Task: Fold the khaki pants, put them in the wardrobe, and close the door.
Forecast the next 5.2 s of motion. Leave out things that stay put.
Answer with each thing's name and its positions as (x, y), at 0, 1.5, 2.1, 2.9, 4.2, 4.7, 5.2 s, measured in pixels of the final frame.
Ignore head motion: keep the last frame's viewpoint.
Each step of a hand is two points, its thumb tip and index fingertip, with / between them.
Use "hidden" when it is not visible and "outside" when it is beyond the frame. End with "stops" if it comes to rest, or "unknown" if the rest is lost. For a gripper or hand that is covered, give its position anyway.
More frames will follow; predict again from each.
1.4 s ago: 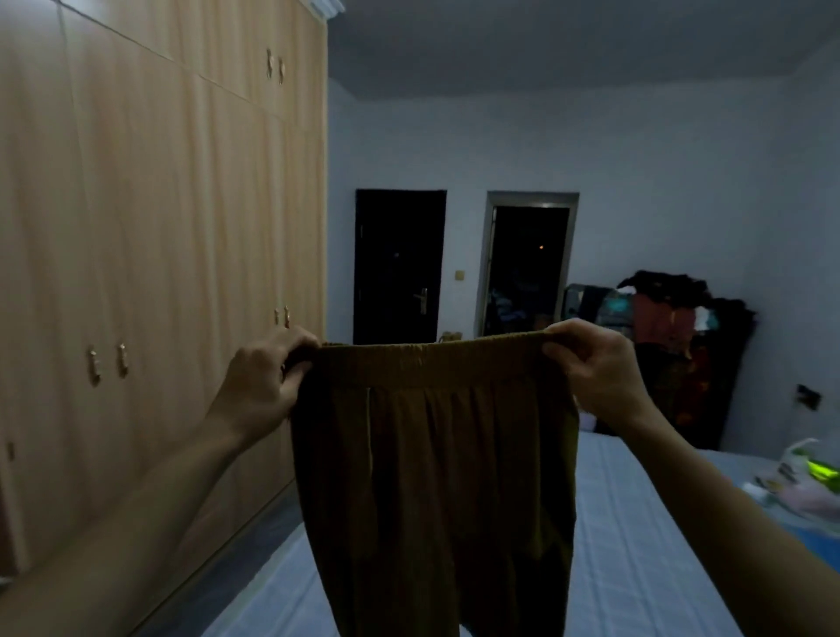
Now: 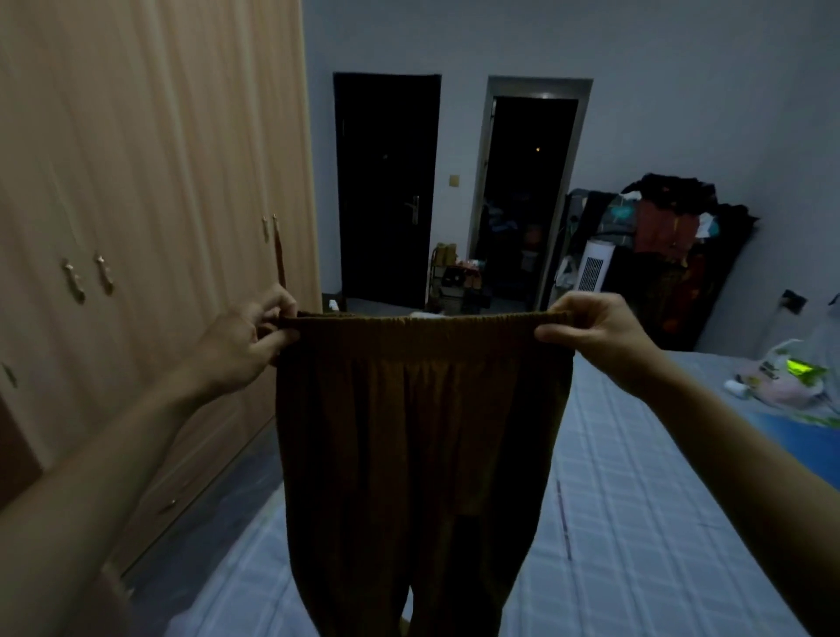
khaki pants: (417, 473) (436, 437) (408, 496) outside outside (431, 522) (449, 407)
left hand: (295, 332)/(296, 328) (409, 377)/(387, 320) (393, 356)/(389, 328) (401, 608)/(384, 525) outside (383, 388)/(372, 369) (434, 308)/(430, 297)
right hand: (541, 334)/(543, 326) (461, 329)/(458, 318) (504, 335)/(494, 326) (568, 592)/(543, 503) outside/(366, 566) (475, 383)/(477, 356) (494, 307)/(500, 295)

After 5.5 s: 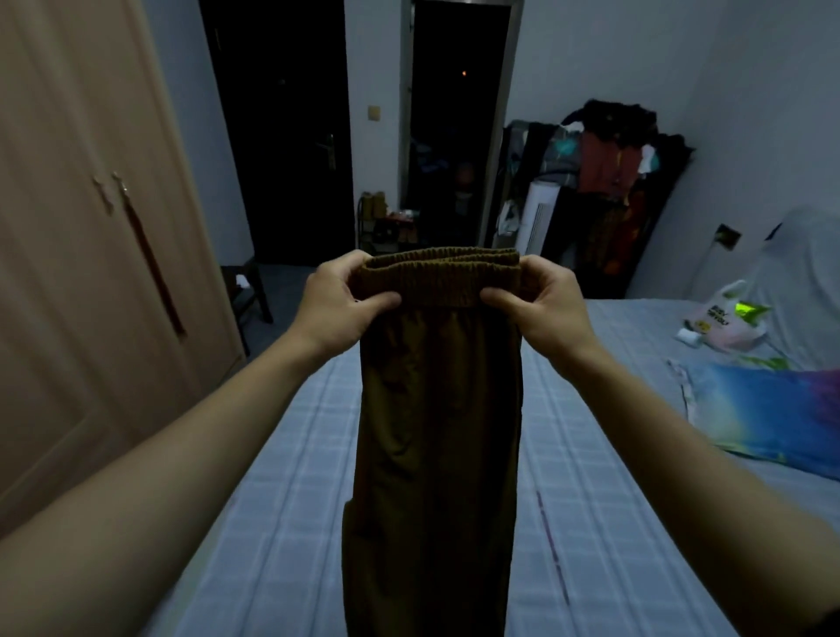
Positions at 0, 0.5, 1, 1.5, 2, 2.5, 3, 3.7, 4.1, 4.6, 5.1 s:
khaki pants: (436, 453) (413, 423) (407, 430) (410, 430) (406, 531) (407, 563) (405, 559) (405, 554) (411, 490) stops
left hand: (396, 298)/(387, 283) (402, 302)/(394, 293) (400, 352)/(397, 343) (402, 364)/(401, 354) outside/(385, 600) outside/(379, 634) (375, 610)/(380, 611) (373, 608)/(388, 593) (391, 471)/(388, 460) (398, 502)/(396, 484) (388, 539)/(395, 509)
right hand: (486, 294)/(492, 273) (457, 300)/(460, 288) (447, 350)/(452, 344) (453, 368)/(457, 358) (449, 630)/(445, 607) outside outside/(427, 622) (437, 635)/(428, 614) (438, 471)/(444, 463) (411, 502)/(416, 479) (420, 538)/(424, 507)

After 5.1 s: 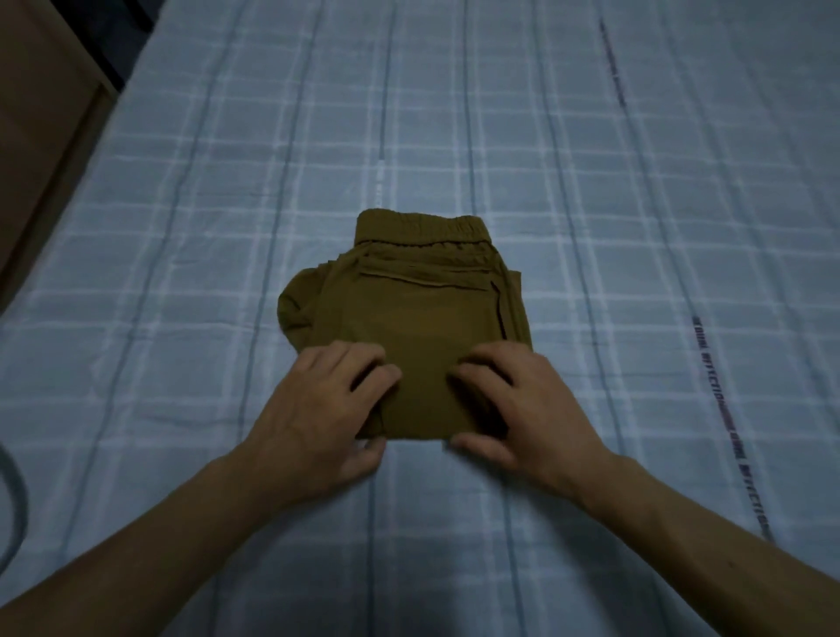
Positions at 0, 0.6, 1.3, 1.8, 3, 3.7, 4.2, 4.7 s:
khaki pants: (417, 328) (416, 353) (425, 413) (416, 401) hidden hidden hidden hidden
left hand: (375, 439)/(388, 375) (353, 444)/(366, 427) (342, 364)/(342, 338) (362, 468)/(385, 395) unknown
right hand: (454, 436)/(459, 365) (500, 431)/(483, 418) (505, 371)/(521, 326) (476, 458)/(461, 383) unknown

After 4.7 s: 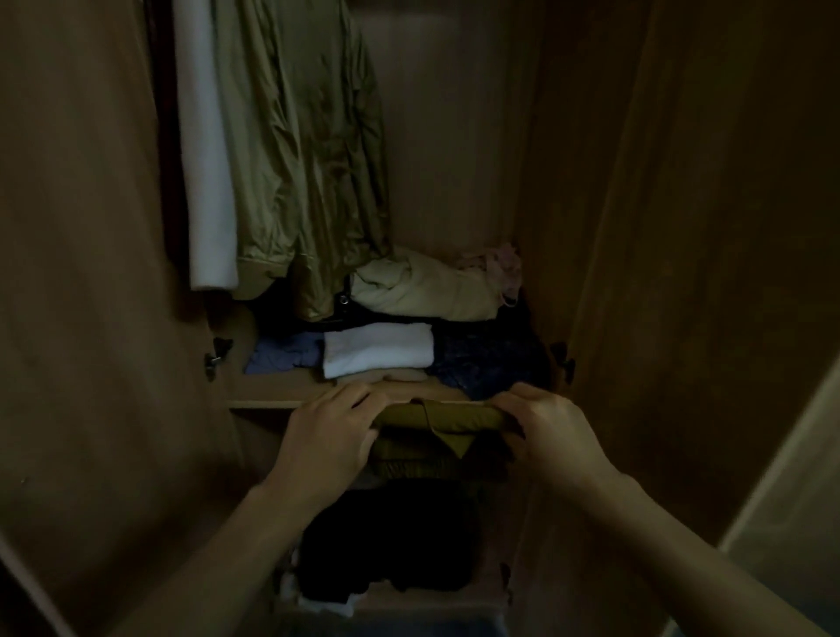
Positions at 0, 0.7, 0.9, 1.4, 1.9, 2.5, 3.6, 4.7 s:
khaki pants: (440, 437) (386, 339) (390, 331) (402, 267) (394, 325) (392, 325) (382, 331) (382, 331)
left hand: (369, 458)/(386, 411) (343, 333)/(352, 326) (348, 326)/(354, 321) (358, 267)/(371, 253) (372, 341)/(376, 339) (375, 332)/(366, 337) (412, 339)/(405, 327) (506, 402)/(489, 363)
right hand: (503, 434)/(483, 410) (432, 335)/(420, 327) (429, 326)/(423, 321) (438, 277)/(429, 265) (414, 338)/(417, 324) (410, 329)/(416, 318) (460, 350)/(469, 319) (566, 406)/(571, 354)

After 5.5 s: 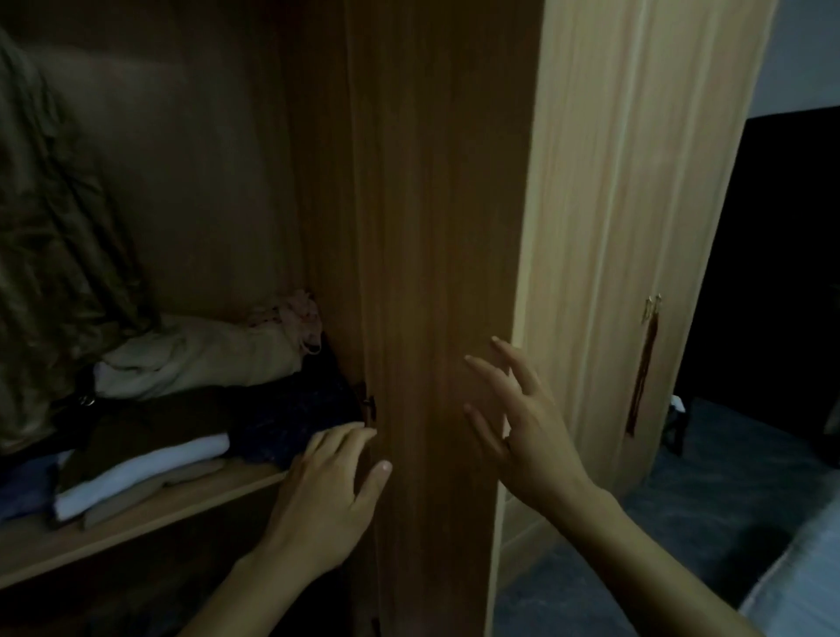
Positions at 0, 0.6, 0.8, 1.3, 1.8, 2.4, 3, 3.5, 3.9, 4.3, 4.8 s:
right wooden wardrobe door: (440, 302) (430, 309) (417, 316) (322, 306) (259, 274) (244, 286) (227, 276) (198, 266) (159, 292) stops
left hand: (385, 457)/(379, 424) (476, 427)/(467, 380) (451, 436)/(438, 387) (300, 451)/(273, 408) (183, 421)/(149, 381) (151, 393)/(129, 364) (151, 375)/(133, 352) (142, 388)/(124, 358) (98, 417)/(78, 385) (74, 447)/(56, 412) outside
right hand: (467, 406)/(468, 354) (486, 391)/(517, 321) (466, 396)/(483, 329) (293, 414)/(291, 341) (174, 401)/(190, 307) (150, 386)/(172, 301) (139, 389)/(171, 295) (152, 384)/(167, 292) (149, 377)/(156, 325) (132, 417)/(134, 371) outside

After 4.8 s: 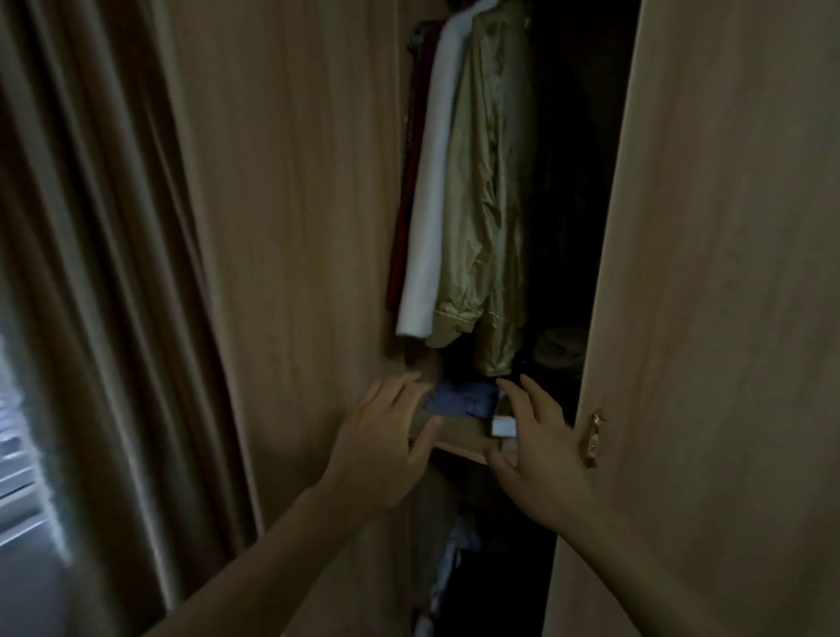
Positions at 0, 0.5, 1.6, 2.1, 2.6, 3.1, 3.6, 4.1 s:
left wooden wardrobe door: (304, 302) (304, 302) (339, 276) (413, 257) (467, 243) (477, 230) (475, 239) (486, 238)
left hand: (438, 416)/(430, 389) (269, 365)/(260, 328) (298, 343)/(298, 288) (430, 354)/(425, 293) (509, 352)/(530, 287) (549, 365)/(556, 282) (561, 366)/(569, 283) (557, 362)/(576, 282)
right hand: (486, 443)/(502, 382) (375, 428)/(387, 353) (371, 407)/(398, 347) (416, 418)/(465, 343) (512, 392)/(552, 338) (550, 365)/(573, 324) (584, 329)/(618, 274) (601, 358)/(652, 272)

